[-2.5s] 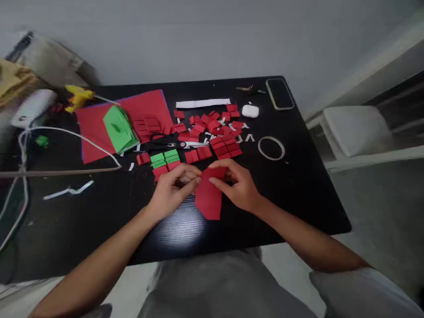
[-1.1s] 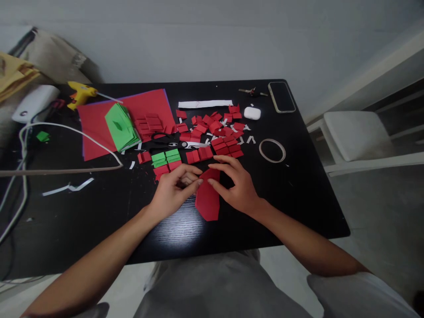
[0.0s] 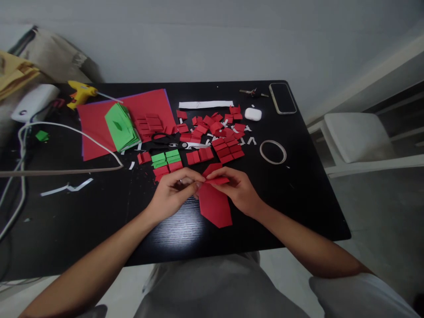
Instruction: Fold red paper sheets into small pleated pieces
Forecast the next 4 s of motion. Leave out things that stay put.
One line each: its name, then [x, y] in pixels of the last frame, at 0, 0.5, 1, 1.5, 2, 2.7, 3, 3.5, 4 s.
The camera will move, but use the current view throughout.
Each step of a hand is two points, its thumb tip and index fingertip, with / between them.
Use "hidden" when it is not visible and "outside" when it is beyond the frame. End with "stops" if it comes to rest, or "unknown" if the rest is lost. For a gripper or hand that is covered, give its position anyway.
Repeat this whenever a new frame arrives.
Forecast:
left hand: [202, 183]/[205, 183] [199, 186]/[202, 187] [201, 188]/[199, 176] [203, 186]/[201, 186] [204, 189]/[202, 176] [199, 182]/[199, 178] [199, 184]/[205, 180] [198, 186]/[202, 187] [199, 189]/[197, 182]
right hand: [210, 184]/[208, 179] [223, 180]/[211, 175] [208, 187]/[208, 178] [207, 190]/[209, 178] [207, 189]/[211, 179] [214, 178]/[214, 163] [211, 183]/[211, 180] [223, 180]/[210, 180] [209, 186]/[225, 171]

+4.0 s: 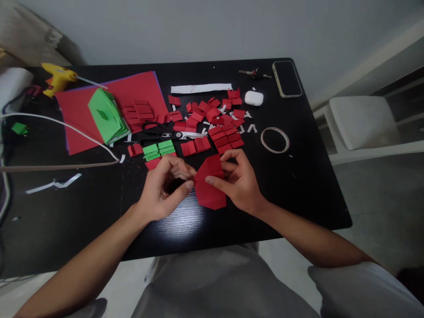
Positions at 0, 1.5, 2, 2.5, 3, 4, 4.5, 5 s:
red folded paper sheet: [210, 183] [207, 187] [208, 176] [210, 161] [208, 153] [206, 154] [212, 160] [211, 165]
left hand: [194, 182]/[192, 175] [199, 178]/[197, 181] [190, 185]/[198, 178] [198, 184]/[199, 174] [200, 181]/[193, 178] [202, 175]/[186, 165] [207, 183]/[198, 169] [208, 187]/[200, 169]
right hand: [205, 179]/[222, 162] [203, 182]/[209, 168] [214, 183]/[212, 169] [208, 188]/[209, 175] [204, 187]/[207, 182] [205, 179]/[210, 161] stops

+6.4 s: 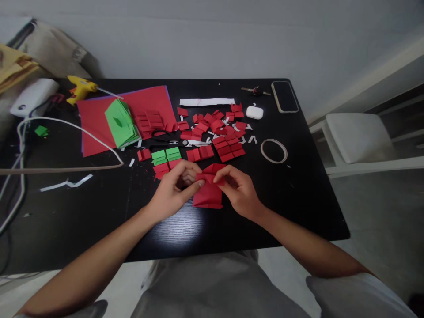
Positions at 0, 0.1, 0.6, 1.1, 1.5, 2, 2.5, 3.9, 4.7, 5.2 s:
left hand: [204, 182]/[201, 175] [204, 182]/[199, 177] [200, 178]/[204, 179] [197, 186]/[208, 186] [202, 182]/[200, 180] stops
right hand: [215, 179]/[216, 184] [215, 178]/[215, 181] [212, 181]/[210, 179] [212, 180]/[223, 164] [212, 181]/[220, 167] [211, 181]/[214, 174] [210, 183]/[215, 174] [209, 181]/[208, 174] [209, 180]/[208, 176] [211, 180]/[210, 176]

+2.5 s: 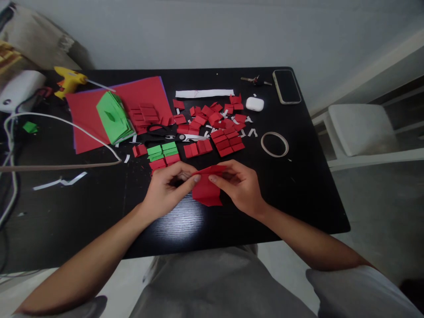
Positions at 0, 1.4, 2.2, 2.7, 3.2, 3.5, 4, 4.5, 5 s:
right hand: [207, 178]/[213, 170] [207, 177]/[205, 169] [207, 176]/[205, 171] [209, 176]/[208, 172] [205, 181]/[205, 177] [206, 179]/[206, 176] [207, 177]/[209, 177] [205, 181]/[205, 178] [207, 177]/[209, 176]

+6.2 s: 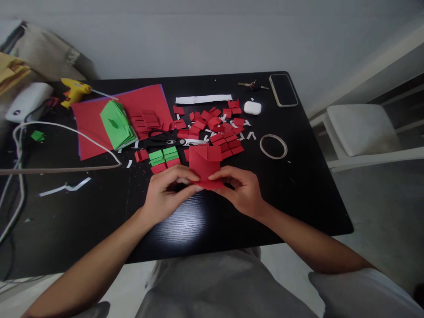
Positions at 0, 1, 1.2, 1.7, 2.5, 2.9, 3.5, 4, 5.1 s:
red folded paper sheet: [205, 167] [206, 166] [204, 164] [208, 176] [205, 179] [202, 179] [206, 175] stops
left hand: [201, 187]/[198, 181] [205, 180]/[186, 173] [202, 176]/[183, 169] [202, 186]/[190, 172] [195, 176]/[191, 167] [196, 172]/[191, 173] [188, 179]/[194, 167] [189, 182]/[194, 166] [194, 182]/[195, 170]
right hand: [208, 189]/[208, 181] [206, 180]/[225, 168] [208, 178]/[225, 166] [220, 172]/[222, 152] [209, 175]/[216, 167] [215, 176]/[211, 177] [222, 178]/[213, 166] [212, 190]/[212, 172] [210, 184]/[210, 173]

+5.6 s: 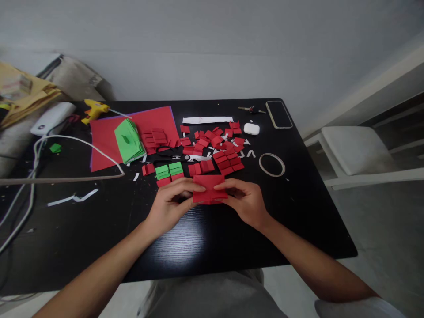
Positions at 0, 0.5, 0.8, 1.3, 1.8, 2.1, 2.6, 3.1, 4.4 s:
left hand: [201, 197]/[204, 191] [202, 192]/[197, 192] [203, 191]/[191, 184] [197, 195]/[201, 196] [204, 201]/[204, 200] [202, 194]/[196, 194] [203, 190]/[189, 184] [208, 195]/[199, 180] [205, 192]/[198, 180]
right hand: [213, 198]/[215, 189] [211, 195]/[214, 193] [214, 192]/[225, 178] [216, 196]/[212, 194] [210, 202]/[210, 198] [210, 198]/[216, 193] [211, 191]/[213, 184] [209, 195]/[211, 188] [210, 196]/[214, 184]

